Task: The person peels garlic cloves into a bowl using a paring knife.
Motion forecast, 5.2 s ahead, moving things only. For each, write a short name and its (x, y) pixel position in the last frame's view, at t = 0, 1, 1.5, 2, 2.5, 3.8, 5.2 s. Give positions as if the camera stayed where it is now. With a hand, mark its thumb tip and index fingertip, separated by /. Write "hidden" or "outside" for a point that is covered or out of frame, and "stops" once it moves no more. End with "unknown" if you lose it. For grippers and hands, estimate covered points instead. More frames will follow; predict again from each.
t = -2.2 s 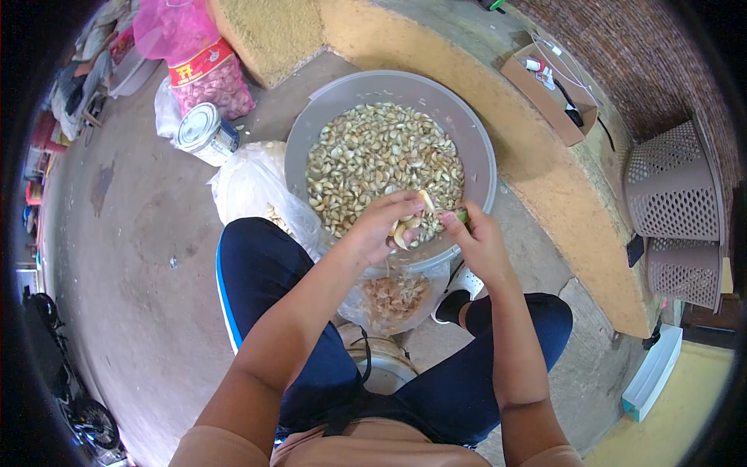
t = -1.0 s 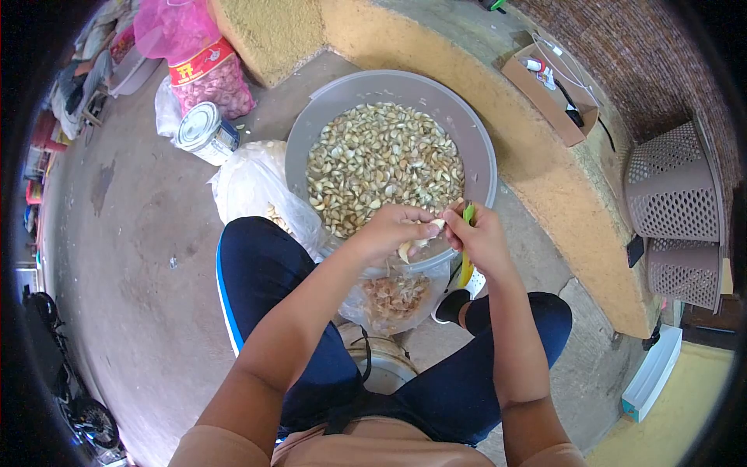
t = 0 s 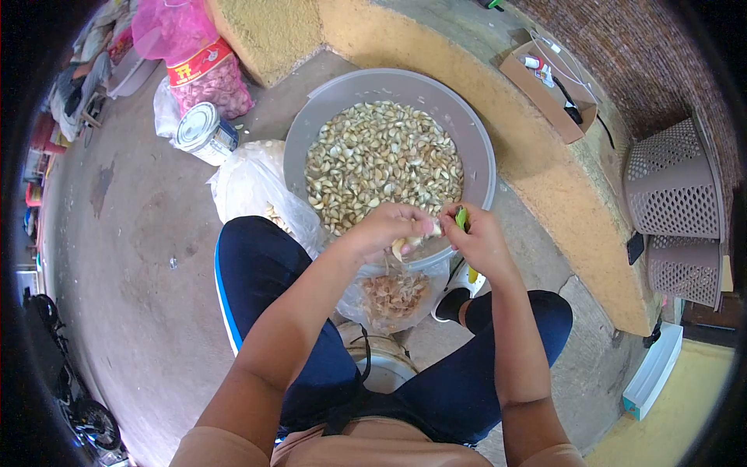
yellow-green paring knife: (465, 231) (470, 234) (466, 231) (464, 228) (459, 242) (474, 248) (418, 284)
handful of garlic cloves: (403, 245) (405, 243) (405, 246) (407, 241) (404, 239) (401, 224) (379, 217)
garlic clove: (434, 229) (435, 225) (435, 229) (433, 214) (428, 213) (428, 217) (401, 212)
left hand: (433, 225)/(434, 231) (431, 221)/(434, 224) (434, 225)/(434, 229) (427, 213)/(431, 222) (431, 217)/(432, 211) (423, 226)/(426, 216) (397, 221)/(400, 208)
right hand: (443, 221)/(443, 220) (444, 223)/(445, 218) (443, 225)/(445, 219) (444, 214)/(448, 210) (437, 215)/(436, 214) (455, 213)/(452, 213) (422, 292)/(418, 285)

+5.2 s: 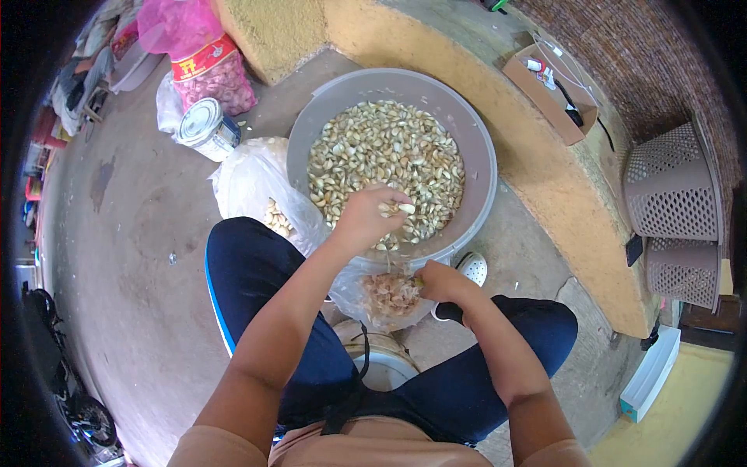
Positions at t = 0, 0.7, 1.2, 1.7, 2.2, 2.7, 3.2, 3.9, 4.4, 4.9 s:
yellow-green paring knife: (420, 281) (410, 282) (444, 238) (450, 227) (469, 239) (458, 258) (449, 218) (449, 218) (456, 220) (459, 237)
handful of garlic cloves: (384, 212) (377, 216) (371, 220) (409, 224) (410, 235) (409, 231) (405, 234) (400, 227) (396, 216) (404, 219)
garlic clove: hidden hidden hidden (413, 209) (442, 205) (444, 221) (433, 217) (419, 211) (413, 185) (430, 195)
left hand: (402, 217)/(405, 204) (271, 205)/(266, 197) (388, 191)/(405, 187) (422, 194)/(433, 203) (437, 208)/(440, 211) (442, 222)/(436, 226) (428, 202)/(428, 214) (420, 196)/(425, 208) (409, 179)/(423, 186) (427, 192)/(434, 200)
right hand: (424, 289)/(420, 282) (411, 293)/(408, 279) (427, 230)/(428, 222) (430, 224)/(432, 210) (449, 204)/(451, 202) (455, 208)/(458, 215) (430, 212)/(442, 207) (435, 212)/(435, 202) (434, 210)/(437, 202) (430, 212)/(430, 213)

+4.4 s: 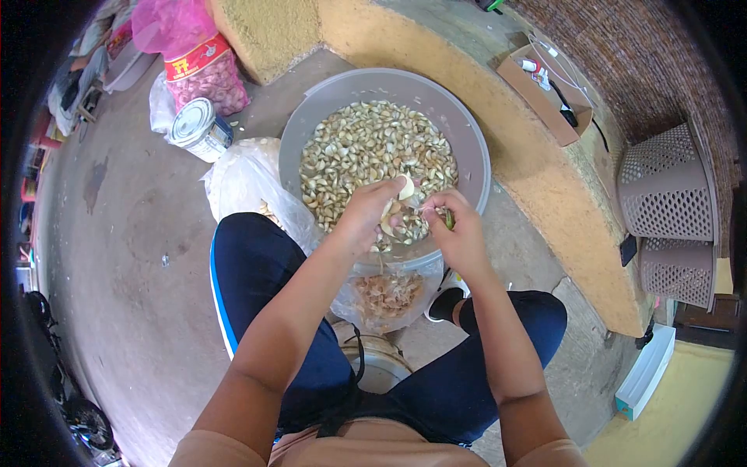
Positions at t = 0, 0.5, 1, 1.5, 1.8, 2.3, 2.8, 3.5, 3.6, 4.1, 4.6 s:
yellow-green paring knife: (449, 223) (452, 240) (454, 240) (459, 244) (470, 251) (457, 249) (457, 248) (432, 295) (431, 295) (425, 295) hidden
handful of garlic cloves: (389, 218) (396, 222) hidden hidden hidden hidden hidden hidden hidden (276, 194) (360, 200)
garlic clove: (406, 187) (423, 198) (422, 210) (425, 203) (419, 195) (428, 207) (420, 191) (281, 181) hidden hidden hidden
left hand: (402, 182)/(416, 188) (420, 194)/(426, 202) (422, 198)/(421, 210) (417, 207)/(418, 216) (410, 202)/(411, 210) (418, 217)/(417, 212) (410, 197)/(412, 210) (277, 185)/(270, 188) (258, 197)/(250, 200) (284, 157)/(303, 163) (371, 172)/(380, 172)
right hand: (427, 212)/(430, 204) (423, 215)/(423, 215) (425, 220)/(426, 221) (435, 216)/(431, 217) (454, 203)/(448, 206) (434, 212)/(431, 219) (430, 221)/(430, 220) (406, 298)/(405, 293) (407, 297)/(405, 293) (399, 294)/(398, 291) (399, 245)/(400, 238)

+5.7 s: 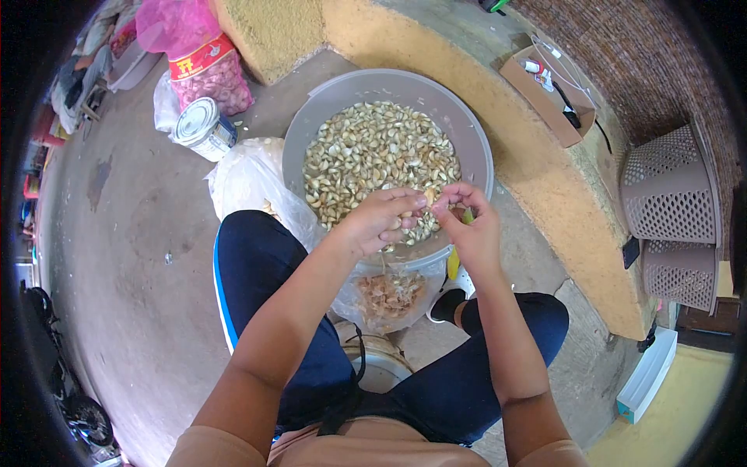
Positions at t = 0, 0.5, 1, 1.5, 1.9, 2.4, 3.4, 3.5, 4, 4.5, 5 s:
yellow-green paring knife: (462, 233) (447, 241) (450, 232) (447, 216) (447, 216) (447, 214) (449, 249) (449, 247) (456, 238) (458, 236) (457, 228)
garlic clove: (430, 196) (429, 204) (424, 208) (429, 215) (429, 218) (427, 215) (431, 197) (430, 198) (430, 206) stops
left hand: (421, 198)/(423, 200) (419, 205)/(420, 195) (418, 209)/(422, 204) (423, 216)/(428, 213) (424, 216)/(430, 214) (426, 212)/(430, 211) (425, 198)/(430, 189) (428, 198)/(433, 186) (424, 205)/(427, 203) (417, 199)/(428, 209) (426, 200)/(427, 201)
right hand: (438, 208)/(444, 196) (435, 218)/(436, 215) (428, 221)/(435, 214) (434, 219)/(444, 213) (434, 219)/(445, 220) (433, 213)/(444, 220) (439, 199)/(430, 211) (434, 203)/(428, 213) (431, 216)/(435, 220) stops

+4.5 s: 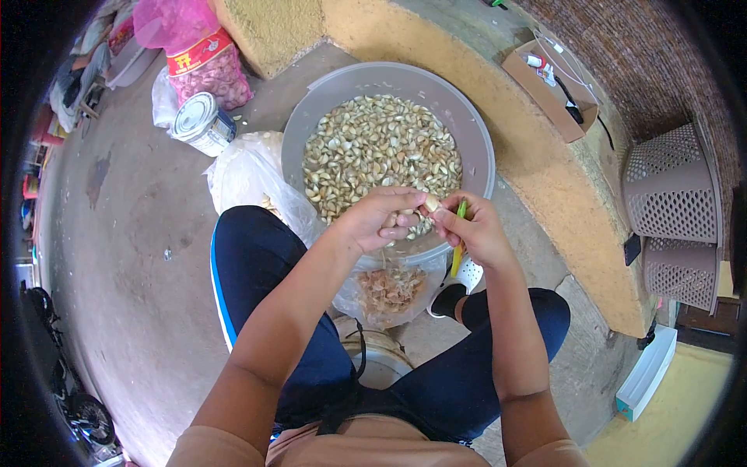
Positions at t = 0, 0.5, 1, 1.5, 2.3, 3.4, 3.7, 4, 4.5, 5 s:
yellow-green paring knife: (460, 231) (459, 224) (461, 226) (464, 237) (444, 284) (450, 232) (446, 226) (453, 238) (447, 244) (418, 241)
handful of garlic cloves: (402, 216) (405, 208) (408, 201) (397, 199) (379, 197) (385, 203) (388, 210) (387, 204) (387, 209) (355, 197)
garlic clove: (432, 204) (432, 200) (433, 201) (439, 206) (397, 201) (406, 205) (408, 214) (410, 208) (411, 214) hidden
left hand: (418, 193)/(430, 204) (428, 195)/(428, 195) (434, 207)/(433, 198) (431, 209)/(441, 209) (400, 214)/(391, 197) (407, 218)/(403, 204) (407, 228)/(406, 212) (409, 223)/(407, 204) (407, 226)/(401, 210) (272, 201)/(260, 191)
right hand: (436, 213)/(440, 213) (435, 211)/(438, 212) (437, 209)/(440, 212) (450, 198)/(451, 202) (419, 287)/(422, 282) (421, 218)/(421, 204) (422, 220)/(423, 212) (430, 207)/(428, 207) (423, 214)/(421, 214) (408, 243)/(412, 237)

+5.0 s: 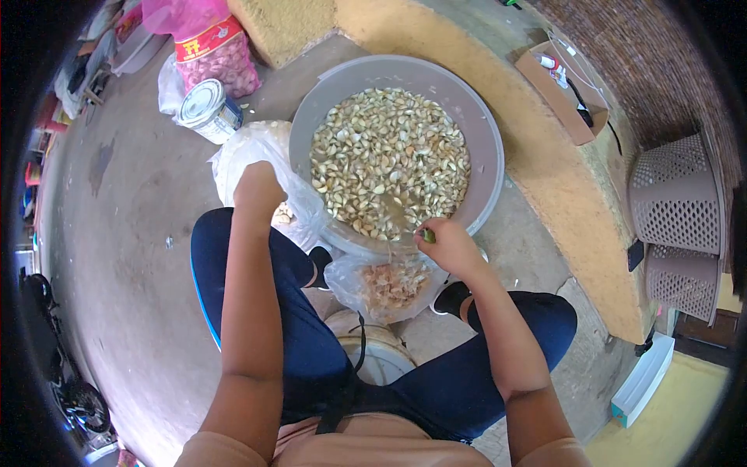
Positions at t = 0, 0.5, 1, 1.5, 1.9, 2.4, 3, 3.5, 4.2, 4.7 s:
yellow-green paring knife: (428, 236) (442, 276) (449, 253) (458, 217) (465, 218) (461, 223) (476, 207) (458, 208) (465, 247) (476, 232)
handful of garlic cloves: (368, 188) (334, 174) (380, 193) (414, 211) (417, 207) (418, 206) hidden hidden hidden (422, 196)
garlic clove: hidden (346, 170) (403, 182) (425, 211) (424, 218) (424, 215) (442, 191) (434, 202) (443, 212) (444, 194)
left hand: (280, 190)/(268, 180) (342, 155)/(359, 164) (392, 176)/(403, 170) (423, 219)/(429, 195) (428, 232)/(437, 199) (430, 233)/(435, 203) (441, 206)/(439, 207) (427, 211)/(418, 203) (441, 219)/(438, 224) (442, 203)/(434, 194)
right hand: (418, 238)/(422, 232) (414, 282)/(417, 273) (412, 267)/(412, 257) (432, 215)/(429, 203) (434, 217)/(432, 209) (438, 220)/(439, 210) (457, 193)/(463, 189) (444, 207)/(451, 199) (456, 208)/(459, 210) (452, 205)/(457, 205)

